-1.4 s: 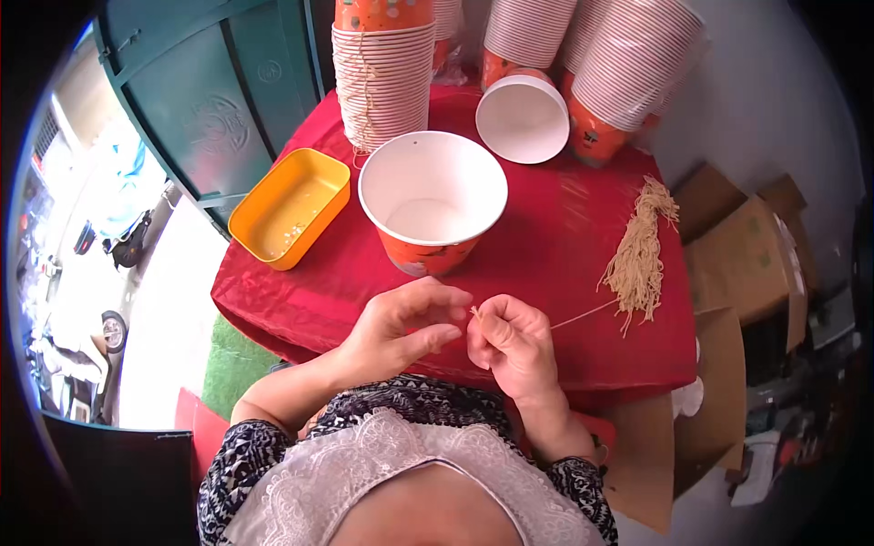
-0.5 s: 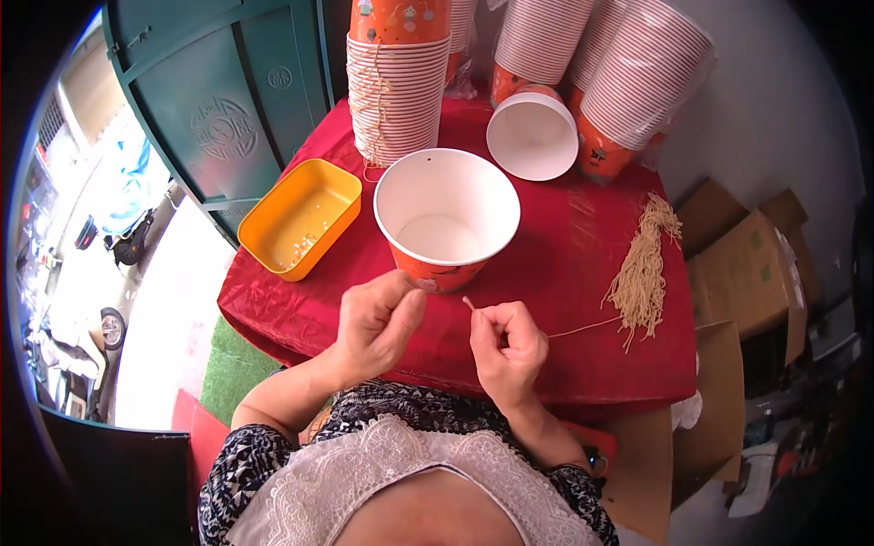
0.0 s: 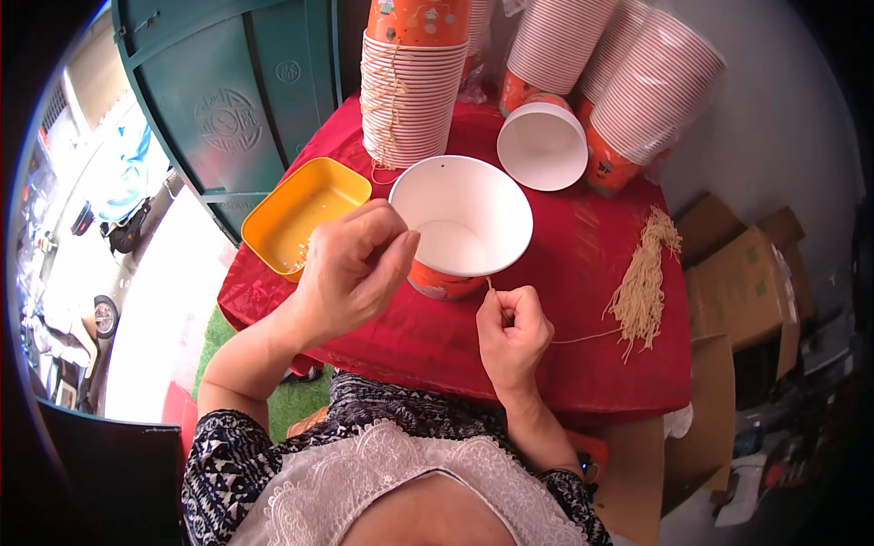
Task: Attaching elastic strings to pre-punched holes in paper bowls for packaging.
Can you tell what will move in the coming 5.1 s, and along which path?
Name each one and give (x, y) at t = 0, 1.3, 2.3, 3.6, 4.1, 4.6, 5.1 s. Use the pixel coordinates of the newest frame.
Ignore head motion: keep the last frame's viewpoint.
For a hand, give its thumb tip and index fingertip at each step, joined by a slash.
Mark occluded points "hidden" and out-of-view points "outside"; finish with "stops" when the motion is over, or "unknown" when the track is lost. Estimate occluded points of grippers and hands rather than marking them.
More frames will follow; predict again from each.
single beige elastic string: (560, 343) (554, 340) (547, 338) (587, 338) (539, 319) stops
left hand: (410, 238)/(397, 252) (472, 269)/(487, 270) (478, 266)/(466, 265) (422, 247)/(432, 243) (163, 292)/(184, 292) (327, 372)/(331, 362) (301, 353)/(316, 339)
right hand: (490, 293)/(500, 308) (484, 284)/(492, 294) (482, 277)/(490, 285) (547, 269)/(546, 271) (706, 347)/(709, 335) (547, 433)/(545, 432) (560, 399)/(555, 398)

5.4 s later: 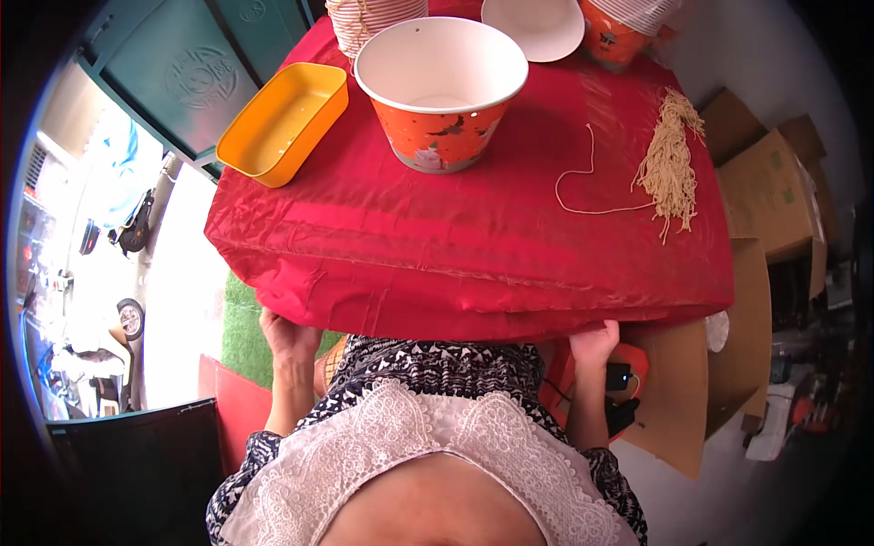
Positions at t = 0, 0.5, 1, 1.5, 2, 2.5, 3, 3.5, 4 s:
single beige elastic string: (560, 197) (560, 197) (560, 197) (551, 200) (555, 194) (616, 201) (593, 210) (595, 214) (587, 217)
red tablecloth: (464, 216) (468, 215) (442, 142) stops
left hand: (269, 291)/(284, 264) (265, 290)/(268, 270) (311, 274)/(304, 301) (356, 220)/(347, 213) (454, 205)/(445, 198) (512, 182)/(494, 202) (465, 207)/(456, 192) (392, 102)/(390, 93) (388, 91)/(386, 87)
right hand: (609, 314)/(600, 289) (616, 313)/(605, 293) (566, 329)/(559, 335) (585, 149)/(601, 148) (582, 139)/(586, 143) (519, 195)/(527, 191) (483, 206)/(491, 208) (495, 162)/(509, 174) (484, 149)/(496, 164)

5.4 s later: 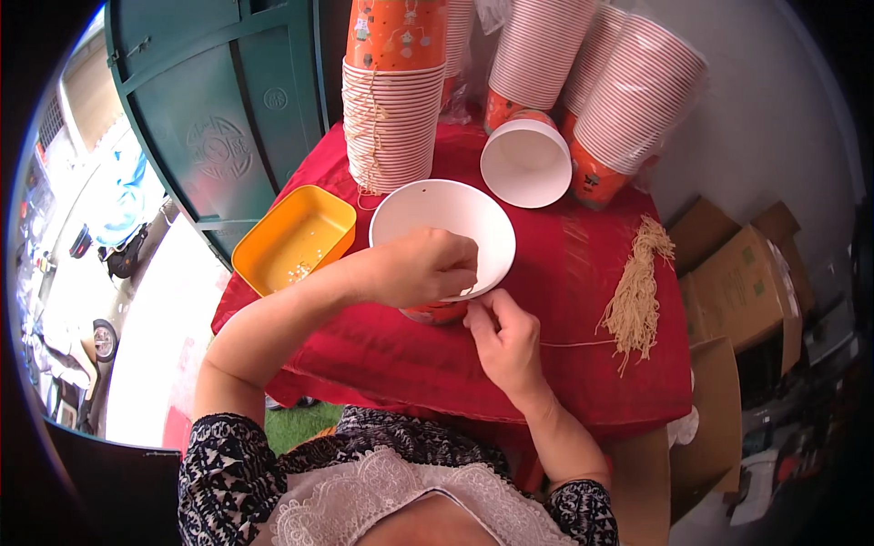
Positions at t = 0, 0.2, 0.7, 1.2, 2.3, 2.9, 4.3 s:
orange patterned paper bowl: (442, 243) (444, 235) (438, 221) (447, 208) (455, 219) stops
single beige elastic string: (549, 345) (564, 340) (585, 344) (572, 336) (562, 313) stops
left hand: (467, 284)/(462, 281) (486, 255)/(484, 253) (487, 237)/(479, 238) (507, 272)/(497, 272) (491, 279)/(491, 271) (485, 279)/(474, 280) (485, 273)/(482, 273)
right hand: (472, 306)/(476, 307) (494, 272)/(493, 273) (492, 252)/(493, 254) (490, 270)/(486, 270) (494, 272)/(495, 273) (502, 276)/(498, 256) (504, 272)/(495, 260)

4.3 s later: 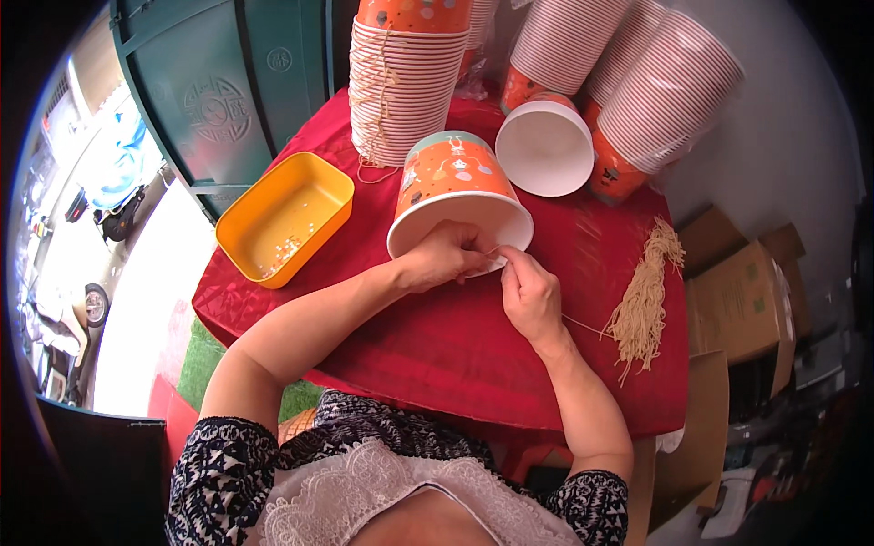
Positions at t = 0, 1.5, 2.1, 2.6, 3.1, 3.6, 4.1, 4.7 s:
single beige elastic string: (568, 318) (495, 342) (496, 343) (493, 342) (494, 343) (495, 343) (496, 342) (506, 347)
right hand: (510, 264)/(502, 249) (499, 259)/(500, 281) (491, 267)/(496, 272) (510, 254)/(505, 275) (510, 252)/(506, 272) (506, 259)/(503, 251) (502, 267)/(502, 269) (501, 281)/(502, 278)

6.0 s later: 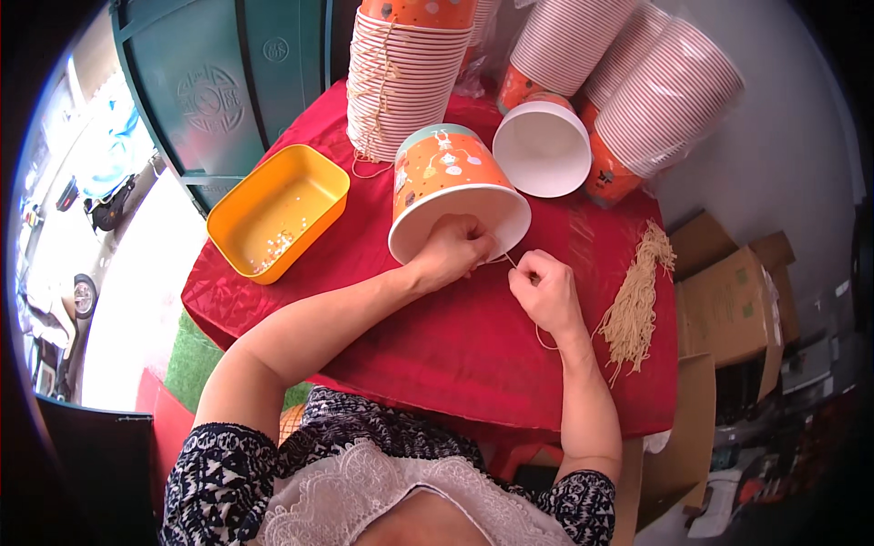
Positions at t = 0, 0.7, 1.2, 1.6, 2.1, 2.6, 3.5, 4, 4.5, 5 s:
single beige elastic string: (539, 339) (506, 253) (505, 270) (503, 272) (501, 264) (498, 262) (496, 258) (498, 261) (497, 256) (492, 257)
left hand: (491, 241)/(486, 250) (489, 250)/(487, 250) (486, 251)/(490, 241) (487, 251)/(488, 247) (487, 253)/(487, 249) (487, 251)/(487, 247) (487, 252)/(486, 252) (482, 260)/(483, 260) (486, 258)/(485, 260) (488, 254)/(483, 258)
right hand: (517, 270)/(523, 274) (498, 272)/(500, 271) (511, 267)/(518, 280) (511, 277)/(519, 271) (503, 266)/(510, 266) (501, 267)/(506, 265) (496, 262)/(501, 258) (498, 258)/(507, 259) (499, 255)/(505, 255) (493, 262)/(495, 257)

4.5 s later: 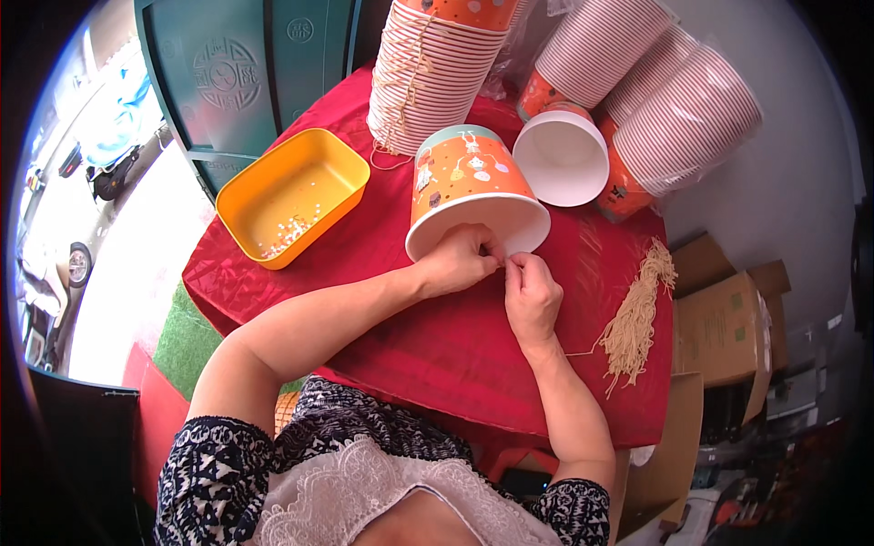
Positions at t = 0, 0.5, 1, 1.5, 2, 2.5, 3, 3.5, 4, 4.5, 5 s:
orange patterned paper bowl: (474, 192) (474, 194) (477, 194) (476, 194) (472, 194) (472, 194) (472, 195) (496, 207) (514, 255) (493, 165) (469, 188)
single beige elastic string: (508, 261) (504, 261) (504, 261) (502, 263) (504, 266) (504, 279) (540, 337) (568, 338) (573, 331) (611, 220) (550, 254)
left hand: (498, 261)/(496, 263) (500, 258)/(494, 262) (499, 256)/(497, 257) (493, 268)/(499, 261) (493, 260)/(492, 261) (487, 258)/(486, 261) (489, 253)/(483, 254) (456, 329)/(443, 308) (431, 297)/(435, 283) (446, 244)/(445, 237) (441, 258)/(434, 243)
right hand: (510, 260)/(517, 260) (503, 266)/(506, 261) (508, 266)/(505, 262) (509, 263)/(502, 268) (513, 267)/(510, 269) (522, 286)/(513, 282) (516, 269)/(513, 269) (567, 210)/(569, 224) (565, 185)/(571, 193) (626, 236)/(611, 225) (565, 243)/(561, 239)

